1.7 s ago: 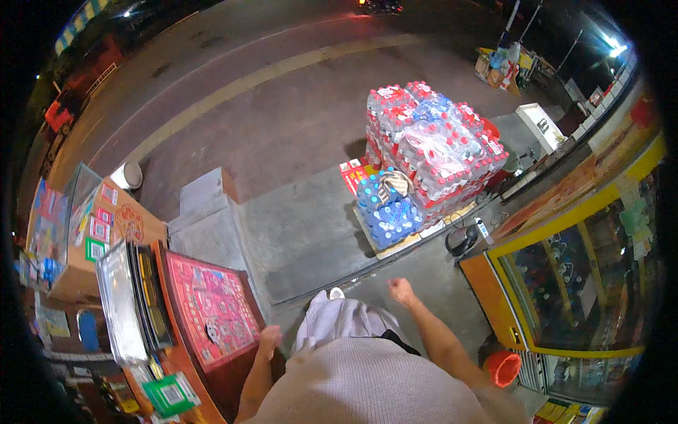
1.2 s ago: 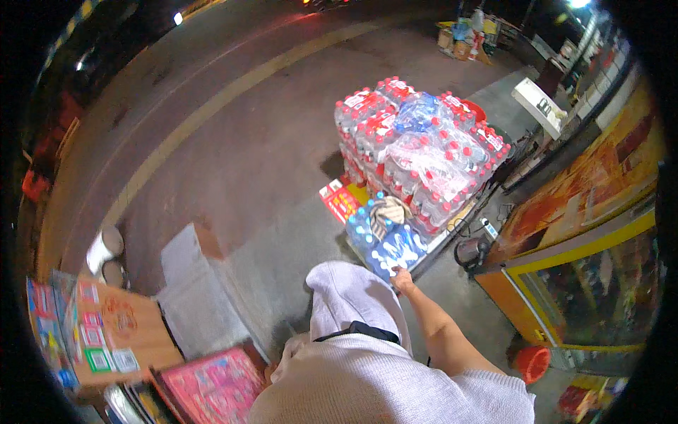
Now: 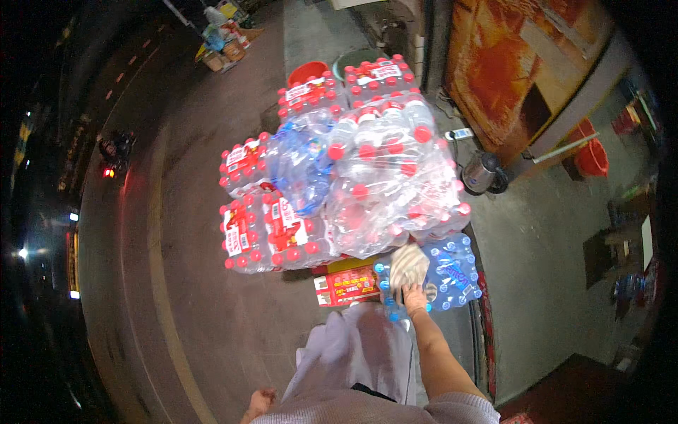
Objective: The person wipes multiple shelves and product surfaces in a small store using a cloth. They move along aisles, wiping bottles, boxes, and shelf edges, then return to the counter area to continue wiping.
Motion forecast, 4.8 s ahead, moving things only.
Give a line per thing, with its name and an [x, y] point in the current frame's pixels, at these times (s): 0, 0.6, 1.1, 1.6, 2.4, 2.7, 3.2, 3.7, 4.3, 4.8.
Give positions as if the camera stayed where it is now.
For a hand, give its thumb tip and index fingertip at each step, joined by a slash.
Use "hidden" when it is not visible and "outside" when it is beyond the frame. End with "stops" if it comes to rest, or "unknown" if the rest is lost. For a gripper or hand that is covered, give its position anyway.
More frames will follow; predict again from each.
striped grey and beige cloth: [409, 269] [459, 345] [459, 177] [374, 148] [390, 162] [414, 259] [469, 144] [473, 241] [354, 271] outside
opened plastic pack of red-capped water bottles: [383, 175] [381, 169] [385, 103] [379, 86] [387, 91] [390, 93] [391, 115] [401, 185] [384, 174] [384, 174]
left hand: [275, 389]/[275, 390] [360, 242]/[359, 218] [343, 64]/[353, 57] [335, 39]/[340, 31] [343, 43]/[351, 33] [342, 45]/[350, 36] [352, 116]/[364, 108] [376, 258]/[386, 240] [359, 279]/[374, 272] [464, 397]/[470, 397]
right hand: [407, 295]/[406, 286] [465, 345]/[464, 334] [440, 206]/[452, 193] [376, 162]/[374, 151] [390, 182]/[393, 170] [418, 285]/[422, 273] [461, 170]/[464, 166] [474, 248]/[478, 250] [364, 289]/[370, 281] outside

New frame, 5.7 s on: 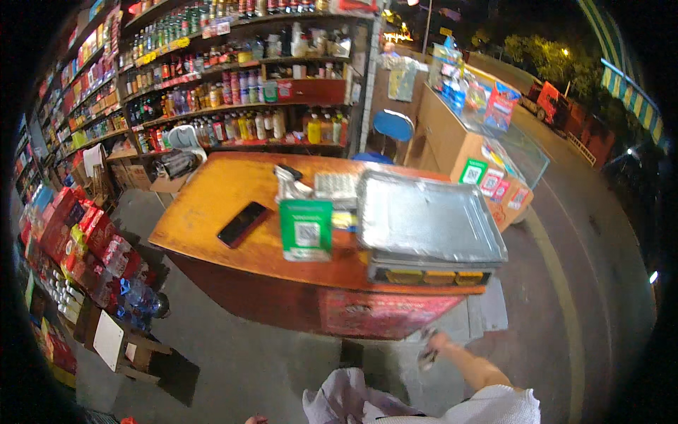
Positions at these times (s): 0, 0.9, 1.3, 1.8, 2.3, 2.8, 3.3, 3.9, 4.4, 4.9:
striped grey and beige cloth: [428, 350] [186, 249] [130, 283] [93, 257] [105, 233] [80, 215] [86, 233] [99, 226] [90, 240] [89, 209]
left hand: [260, 423]/[263, 419] [169, 390]/[170, 386] [118, 322]/[120, 321] [92, 255]/[95, 260] [102, 231]/[100, 236] [85, 218]/[78, 217] [91, 226]/[86, 232] [97, 231]/[96, 234] [97, 234]/[90, 239] [95, 204]/[90, 207]
right hand: [421, 337]/[425, 338] [196, 251]/[193, 230] [137, 280]/[133, 270] [96, 266]/[94, 259] [118, 205]/[121, 203] [134, 169]/[134, 170] [113, 168]/[114, 170] [103, 180]/[104, 183] [108, 172]/[108, 175] [110, 171]/[111, 174]

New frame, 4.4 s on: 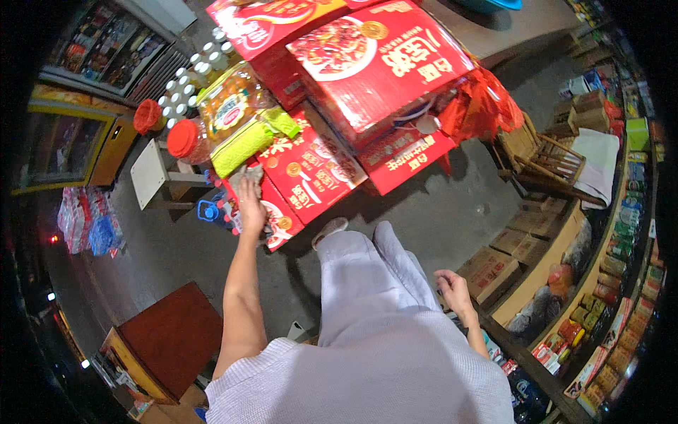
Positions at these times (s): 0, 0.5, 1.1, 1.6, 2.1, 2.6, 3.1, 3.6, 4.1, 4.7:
striped grey and beige cloth: [246, 180] [335, 189] [447, 134] [352, 48] outside [418, 30] [482, 117] [543, 208] [587, 285] [583, 290]
left hand: [260, 202]/[253, 180] [346, 213]/[340, 192] [451, 163]/[461, 153] [350, 85]/[357, 71] [340, 17]/[348, 2] [396, 53]/[419, 42] [467, 121]/[490, 125] [533, 201]/[550, 192] [550, 165]/[554, 163] [567, 122]/[570, 126]
right hand: [441, 278]/[436, 273] [450, 278]/[446, 274] [451, 273]/[446, 269] [448, 197]/[442, 194] [452, 175]/[447, 173] [470, 189]/[465, 186] [457, 151]/[453, 146] [552, 211]/[552, 214] [586, 270]/[588, 275] [582, 271]/[583, 280]

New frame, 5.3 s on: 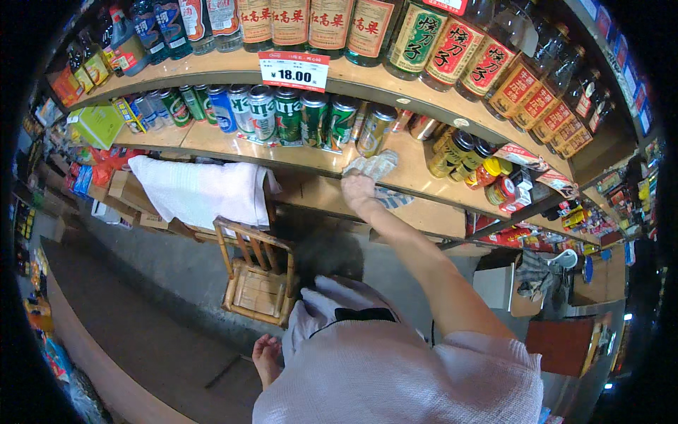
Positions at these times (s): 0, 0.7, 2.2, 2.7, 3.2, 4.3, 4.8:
striped grey and beige cloth: [375, 174] [434, 179] hidden hidden hidden hidden [306, 289]
left hand: [270, 345]/[265, 336] [263, 342]/[261, 337] outside outside outside outside outside
right hand: [349, 185]/[349, 185] [433, 206]/[435, 205] [285, 413]/[280, 410] outside/[279, 422] outside/[276, 421] [276, 397]/[270, 391] [314, 274]/[317, 267]

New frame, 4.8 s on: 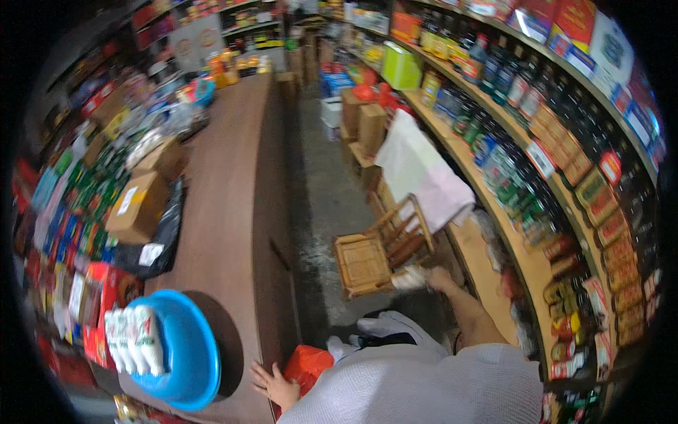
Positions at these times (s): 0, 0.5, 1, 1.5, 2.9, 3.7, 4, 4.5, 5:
striped grey and beige cloth: [410, 279] [477, 164] [459, 152] [444, 138] [434, 127] [415, 113] [421, 148] [426, 119] [431, 133]
small yellow and blue box with red top: [429, 88] [429, 88] [429, 88] [429, 88] [429, 88] [429, 88] [429, 88] [415, 82] [413, 82]
left hand: [293, 383]/[275, 367] [273, 384]/[267, 379] [317, 338]/[313, 329] [302, 238]/[302, 232] [300, 135]/[301, 135] [360, 93]/[366, 94] [422, 90]/[431, 86] [412, 88]/[418, 79] [412, 86]/[418, 80]
right hand: [427, 276]/[430, 277] [490, 177]/[494, 165] [462, 160]/[464, 156] [445, 146]/[449, 140] [437, 119]/[444, 121] [412, 119]/[419, 114] [418, 149]/[423, 150] [420, 125]/[427, 120] [432, 117]/[437, 118]

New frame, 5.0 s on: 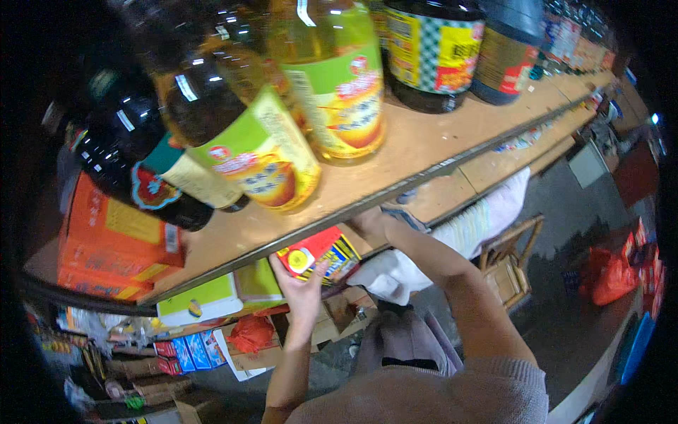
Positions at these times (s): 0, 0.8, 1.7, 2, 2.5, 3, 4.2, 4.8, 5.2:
striped grey and beige cloth: [400, 218] [442, 193] [481, 187] [565, 201] [506, 189] [532, 177] [570, 201] [535, 165] [567, 145]
small yellow and blue box with red top: [318, 258] [353, 209] [353, 209] [353, 209] [353, 209] [353, 209] [353, 209] hidden hidden
left hand: [327, 262]/[286, 240] [348, 287]/[326, 258] [378, 331]/[378, 328] [465, 271]/[475, 257] [503, 186]/[517, 183] [502, 186]/[511, 186] [511, 169]/[522, 158] [538, 155]/[541, 144] [534, 155]/[540, 147]
right hand: [352, 212]/[347, 201] [449, 199]/[447, 190] [499, 185]/[489, 177] [561, 195]/[562, 190] [496, 181]/[493, 176] [521, 175]/[518, 168] [575, 199]/[572, 188] [541, 171]/[536, 168] [562, 150]/[561, 148]

